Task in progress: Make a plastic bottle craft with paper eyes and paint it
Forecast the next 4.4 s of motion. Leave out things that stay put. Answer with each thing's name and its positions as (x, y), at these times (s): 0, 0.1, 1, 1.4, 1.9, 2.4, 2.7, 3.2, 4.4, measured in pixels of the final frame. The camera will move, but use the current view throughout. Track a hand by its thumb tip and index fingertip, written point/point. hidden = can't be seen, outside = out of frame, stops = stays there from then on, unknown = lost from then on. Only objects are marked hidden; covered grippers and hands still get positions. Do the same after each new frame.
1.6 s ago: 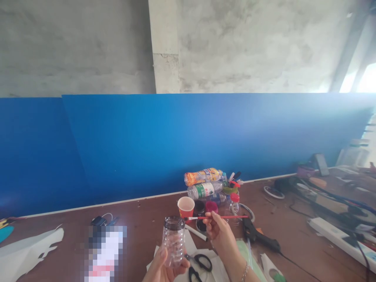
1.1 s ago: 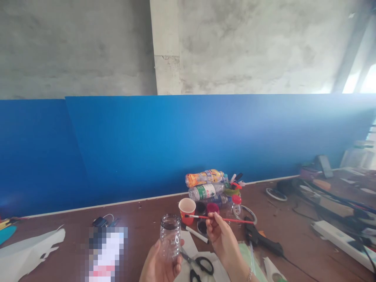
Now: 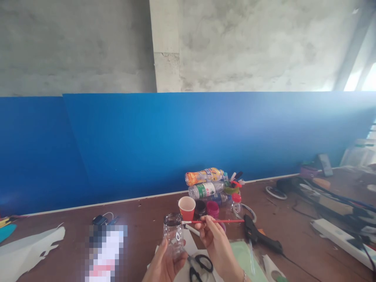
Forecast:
red-handled paintbrush: (213, 222) (213, 221) (212, 222) (211, 222) (211, 222) (219, 221) (216, 222) (220, 225) (222, 223)
left hand: (168, 238)/(178, 233) (169, 238)/(178, 233) (171, 235)/(183, 239) (171, 233)/(183, 243) (169, 233)/(184, 251) unknown
right hand: (206, 216)/(202, 219) (207, 217)/(202, 219) (209, 214)/(207, 220) (206, 216)/(203, 222) (207, 215)/(204, 222) (213, 214)/(211, 219) (210, 216)/(207, 220) (210, 219)/(204, 223) (212, 216)/(208, 222)

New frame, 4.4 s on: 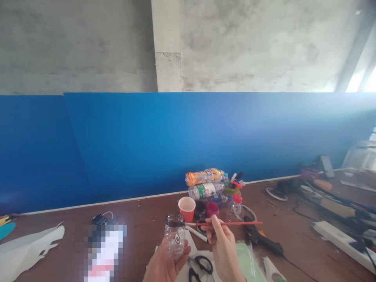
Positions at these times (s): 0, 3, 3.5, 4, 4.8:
left hand: (168, 238)/(178, 234) (175, 236)/(175, 232) stops

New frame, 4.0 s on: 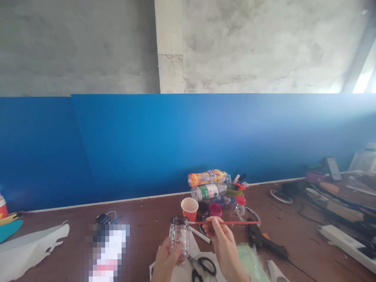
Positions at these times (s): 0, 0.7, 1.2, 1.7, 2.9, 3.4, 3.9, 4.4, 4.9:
clear cut plastic bottle with paper eyes: (179, 238) (177, 236) (178, 237) (178, 237) (178, 241) (171, 243) (168, 243) (172, 238) (173, 236)
red-handled paintbrush: (223, 223) (227, 224) (226, 225) (225, 224) (221, 221) (230, 221) (233, 236) (237, 238) (238, 244)
left hand: (180, 240)/(181, 237) (179, 238)/(179, 235) (182, 241)/(179, 240) (179, 238)/(180, 235) (170, 246)/(181, 238) (161, 243)/(182, 246) (163, 240)/(179, 244) (170, 238)/(180, 239) (167, 238)/(177, 234)
right hand: (214, 219)/(208, 221) (218, 219)/(214, 221) (213, 221)/(207, 222) (215, 220)/(210, 222) (217, 217)/(214, 219) (222, 216)/(217, 218) (215, 228)/(208, 230) (214, 229)/(207, 232) (212, 232)/(205, 234)

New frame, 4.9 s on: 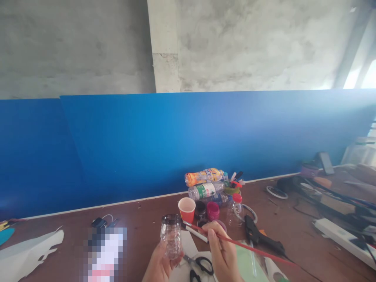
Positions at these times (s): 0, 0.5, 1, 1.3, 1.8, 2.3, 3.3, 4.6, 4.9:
red-handled paintbrush: (235, 242) (237, 246) (230, 233) (219, 222) (212, 225) (214, 224) (220, 225) (218, 222) (220, 222)
left hand: (165, 239)/(175, 235) (169, 238)/(174, 230) (169, 234)/(167, 231) (163, 234)/(175, 236) (167, 235)/(178, 243) (167, 235)/(176, 237) (174, 238)/(167, 234) (170, 237)/(170, 234) (166, 235)/(173, 232)
right hand: (209, 231)/(202, 234) (209, 234)/(202, 237) (214, 225)/(205, 226) (214, 217)/(209, 218) (205, 219)/(200, 222) (208, 219)/(203, 222) (208, 219)/(204, 221) (210, 218)/(207, 219) (213, 216)/(210, 218)

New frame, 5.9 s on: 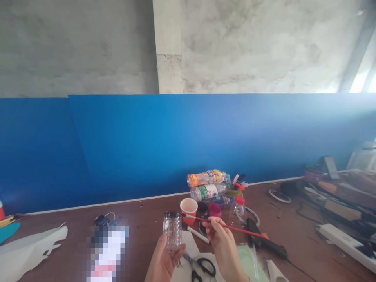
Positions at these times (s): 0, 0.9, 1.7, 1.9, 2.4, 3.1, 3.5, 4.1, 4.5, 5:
left hand: (168, 234)/(171, 231) (170, 236)/(172, 231) (169, 235)/(177, 233) (169, 235)/(179, 233) (168, 233)/(178, 235) (169, 236)/(171, 231) (166, 236)/(171, 230) (175, 233)/(163, 232) (172, 233)/(164, 231) (169, 235)/(169, 230)

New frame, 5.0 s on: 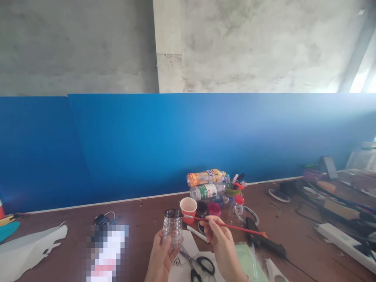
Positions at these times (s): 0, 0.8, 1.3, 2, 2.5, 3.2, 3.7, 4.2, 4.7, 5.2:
clear cut plastic bottle with paper eyes: (173, 230) (172, 230) (172, 236) (170, 247) (173, 258) (173, 261) (172, 257) (158, 236) (164, 237) (164, 236)
red-handled paintbrush: (223, 225) (221, 222) (228, 222) (214, 220) (212, 219) (211, 220) (211, 221) (224, 223) (205, 248) (201, 253)
right hand: (209, 219)/(208, 221) (212, 218)/(210, 220) (217, 216)/(214, 218) (213, 217)/(208, 224) (207, 222)/(202, 231) (207, 221)/(204, 231) (209, 219)/(205, 227) (213, 222)/(208, 219) (199, 249)/(191, 239) (197, 253)/(188, 244)

